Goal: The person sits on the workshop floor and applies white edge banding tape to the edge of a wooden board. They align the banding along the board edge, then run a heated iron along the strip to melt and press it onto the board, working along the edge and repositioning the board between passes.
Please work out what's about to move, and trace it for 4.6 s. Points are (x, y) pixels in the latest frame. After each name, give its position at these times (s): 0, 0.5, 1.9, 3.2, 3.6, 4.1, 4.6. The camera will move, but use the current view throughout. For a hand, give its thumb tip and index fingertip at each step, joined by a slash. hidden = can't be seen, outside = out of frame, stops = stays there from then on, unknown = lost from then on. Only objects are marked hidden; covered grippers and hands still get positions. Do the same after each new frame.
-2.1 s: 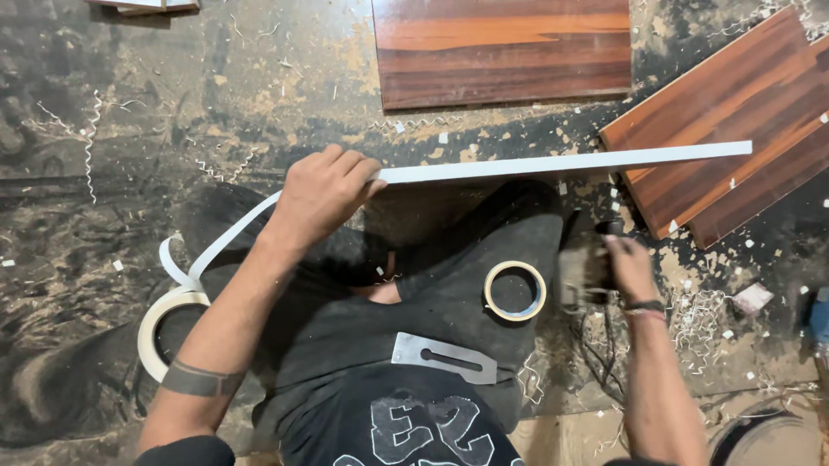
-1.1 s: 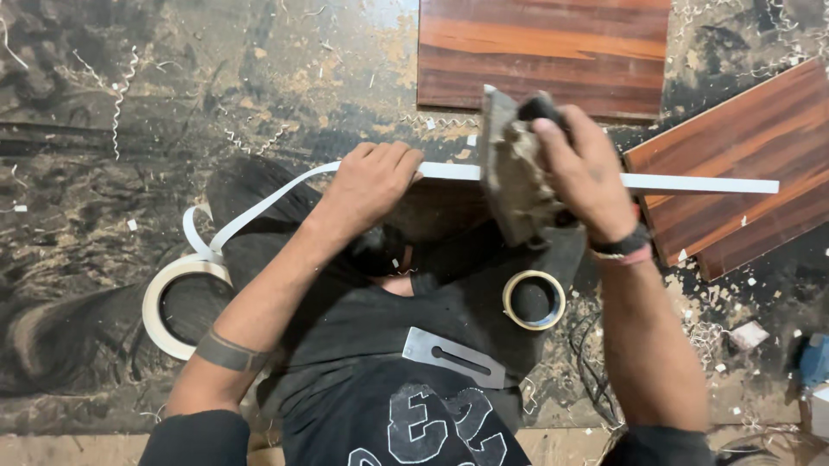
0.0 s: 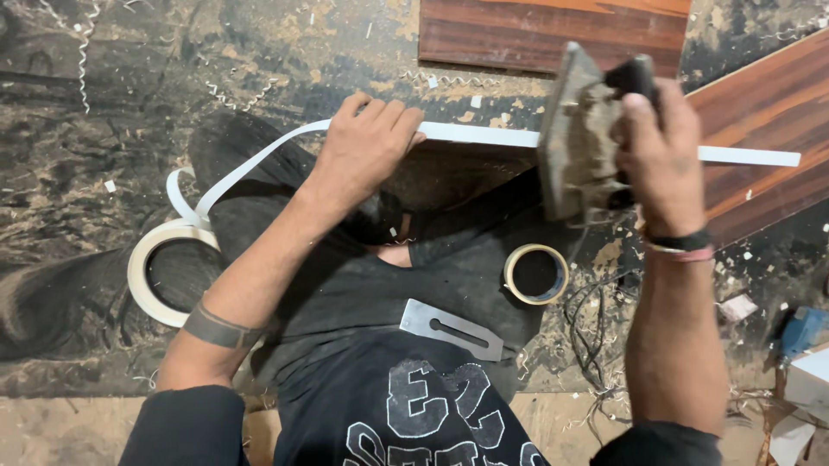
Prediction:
old electric iron with black handle: (589, 140) (443, 123) (434, 117) (717, 194) (604, 255) (601, 235) (601, 235)
wood-grain board with white banded edge: (563, 142) (548, 155) (553, 150) (647, 140) (685, 150) (640, 140) (619, 125)
left hand: (421, 135)/(411, 121) (381, 124)/(369, 117) (316, 148)/(310, 114) (440, 137)/(439, 115) (450, 141)/(452, 118) (440, 138)/(441, 118) (418, 129)/(417, 109)
right hand: (635, 100)/(625, 94) (463, 71)/(465, 69) (454, 67)/(457, 66) (755, 183)/(752, 173) (604, 232)/(605, 238) (700, 95)/(695, 79) (432, 70)/outside

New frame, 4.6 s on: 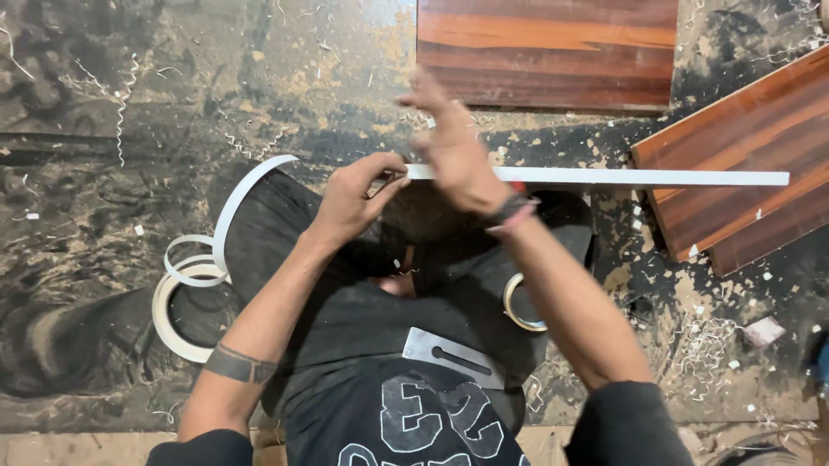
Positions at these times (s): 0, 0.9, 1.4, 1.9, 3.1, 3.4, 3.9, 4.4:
wood-grain board with white banded edge: (576, 179) (591, 177) (623, 175) (624, 174) (499, 176) (474, 165) (444, 169) (448, 168)
left hand: (403, 182)/(400, 165) (484, 171)/(463, 122) (506, 128)/(474, 105) (512, 188)/(522, 131) (345, 169)/(319, 139) (284, 162)/(249, 132) (491, 291)/(495, 271) (416, 362)/(412, 328)
right hand: (408, 134)/(414, 68) (581, 142)/(583, 111) (699, 113)/(688, 111) (682, 130)/(671, 125) (598, 154)/(594, 154) (638, 151)/(643, 127) (699, 179)/(656, 163) (685, 175)/(679, 163)

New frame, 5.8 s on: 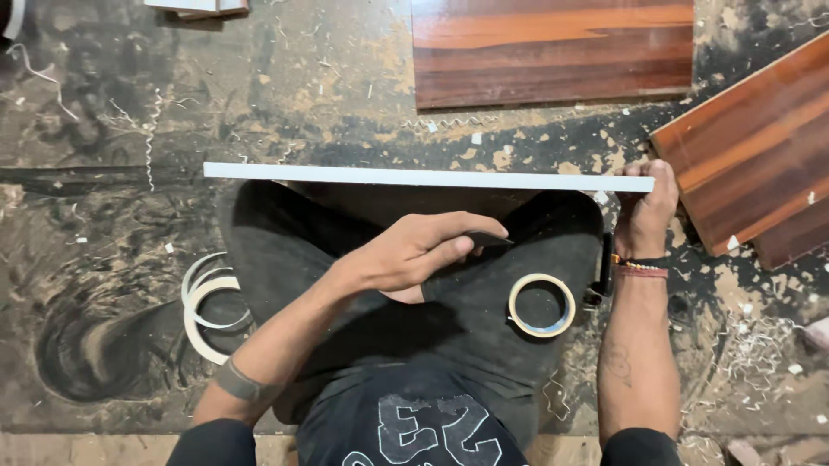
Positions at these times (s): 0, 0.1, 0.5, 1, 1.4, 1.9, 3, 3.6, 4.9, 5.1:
wood-grain board with white banded edge: (427, 180) (429, 180) (432, 185) (442, 186) (443, 186) (457, 192) (453, 191) (366, 182) (316, 183) (292, 195)
flat slotted metal blade: (477, 239) (479, 237) (338, 126) (363, 115) (494, 124) (518, 139) hidden (429, 205) (386, 112) (315, 92)
left hand: (470, 245)/(496, 233) (478, 244)/(508, 228) (392, 164)/(433, 162) (430, 167)/(427, 165) (568, 175)/(556, 174) (585, 182)/(589, 178) (542, 140)/(534, 126) (409, 173)/(415, 149) (178, 151)/(175, 136) (153, 158)/(167, 132)
right hand: (662, 161)/(644, 175) (663, 162)/(644, 175) (665, 171)/(646, 182) (674, 170)/(650, 180) (678, 173)/(653, 181) (685, 174)/(657, 184) (677, 180)/(674, 183) (423, 221)/(428, 169) (287, 155)/(282, 153) (215, 147)/(214, 146)

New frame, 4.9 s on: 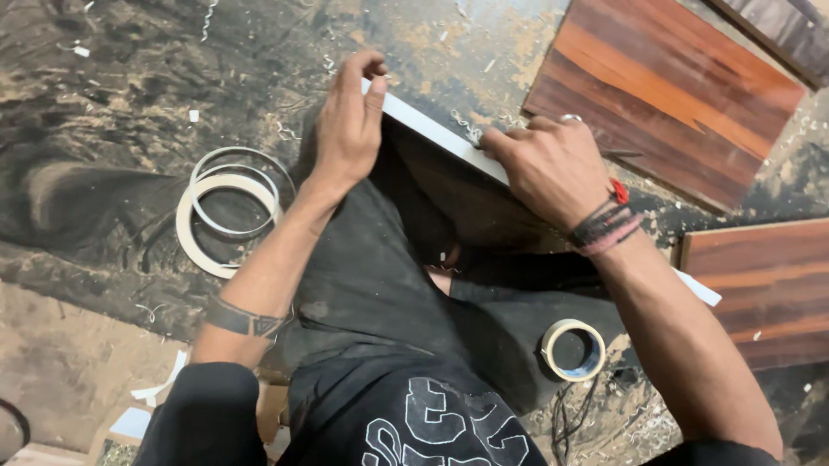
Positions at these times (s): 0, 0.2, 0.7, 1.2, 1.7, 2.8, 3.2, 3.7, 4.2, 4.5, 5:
wood-grain board with white banded edge: (518, 194) (499, 198) (466, 195) (528, 190) (587, 229) (752, 287) outside (819, 287) (793, 266) stops
flat slotted metal blade: (596, 153) (546, 96) (495, 62) (510, 221) (446, 354) (463, 341) stops
wood-grain board with raw edge: (667, 93) (667, 93) (667, 93) (667, 93) (667, 93) (667, 93) (667, 93) (667, 93) (666, 104) (654, 107) (535, 112)
left hand: (380, 80)/(376, 58) (365, 79)/(372, 49) (338, 72)/(342, 21) (393, 124)/(392, 82) (429, 156)/(439, 135) (610, 293)/(616, 273) (604, 278)/(656, 235) (489, 231)/(493, 209) (574, 177)/(573, 153) (540, 149)/(538, 123) (480, 81)/(436, 43)
right hand: (504, 152)/(495, 144) (435, 103)/(427, 99) (374, 70)/(363, 61) (500, 232)/(506, 223) (466, 366)/(475, 344) (745, 289)/(742, 274) (710, 290)/(707, 278) (758, 341)/(767, 305) (638, 163)/(684, 122) (595, 121)/(664, 81) (591, 151)/(614, 136)

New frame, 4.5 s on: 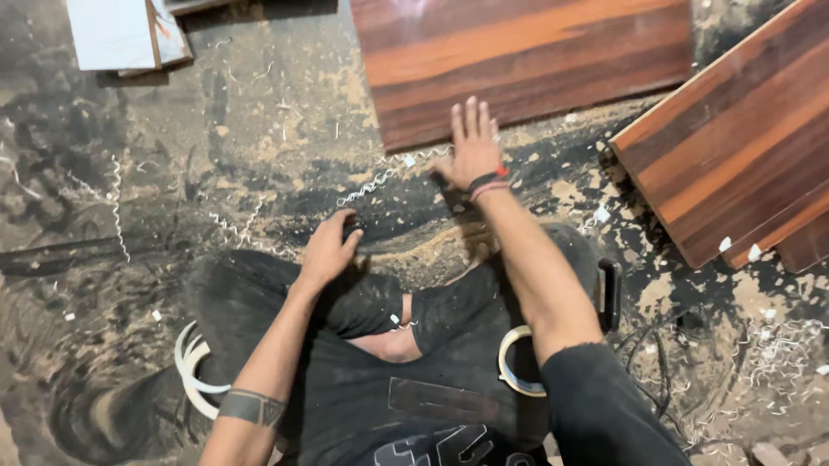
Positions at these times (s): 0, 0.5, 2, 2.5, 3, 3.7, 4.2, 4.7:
wood-grain board with raw edge: (521, 54) (403, 144) (417, 148) (407, 233) (409, 191) (433, 298) (422, 294) (412, 215)
left hand: (369, 222)/(357, 196) (283, 196)/(224, 195) (218, 204)/(220, 219) (208, 252)/(193, 266) (150, 299)/(117, 258) (115, 391)/(118, 335) (147, 393)/(164, 333) (196, 319)/(187, 296)
right hand: (411, 156)/(448, 75) (410, 198)/(426, 166) (563, 171)/(577, 166) (541, 229)/(542, 243) (630, 245)/(638, 220) (655, 322)/(674, 295) (651, 329)/(675, 289) (609, 277)/(621, 241)

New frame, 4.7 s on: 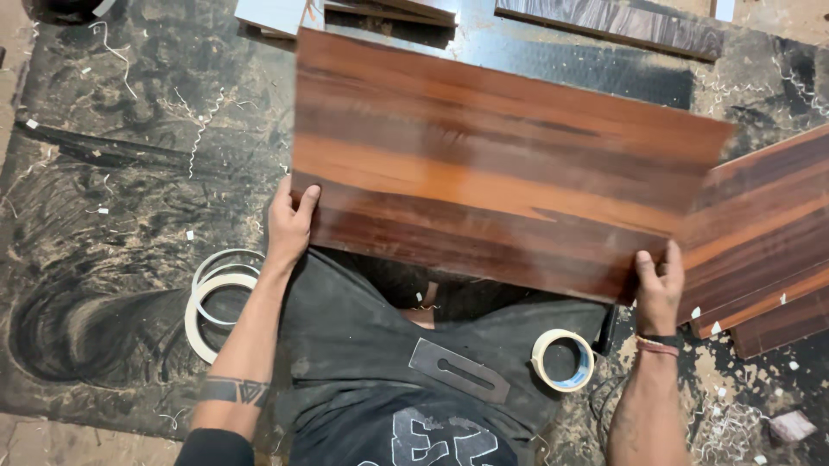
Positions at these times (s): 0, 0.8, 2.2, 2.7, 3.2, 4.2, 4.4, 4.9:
small masking tape roll: (563, 360) (563, 360) (560, 280) (562, 284) (559, 278) (559, 247) (556, 252) (541, 266)
wood-grain board with raw edge: (499, 171) (477, 217) (455, 212) (455, 212) (455, 212) (463, 182) (461, 185) (463, 198)
left hand: (316, 186)/(310, 170) (351, 168)/(327, 144) (598, 269)/(603, 260) (616, 249)/(615, 238) (606, 230)/(593, 227) (593, 208)/(617, 193) (602, 215)/(607, 200) (611, 233)/(606, 220)
right hand: (639, 250)/(649, 229) (678, 223)/(626, 240) (570, 291)/(563, 284) (594, 273)/(578, 278) (601, 253)/(580, 273) (615, 218)/(590, 231) (608, 221)/(586, 231) (600, 243)/(585, 252)

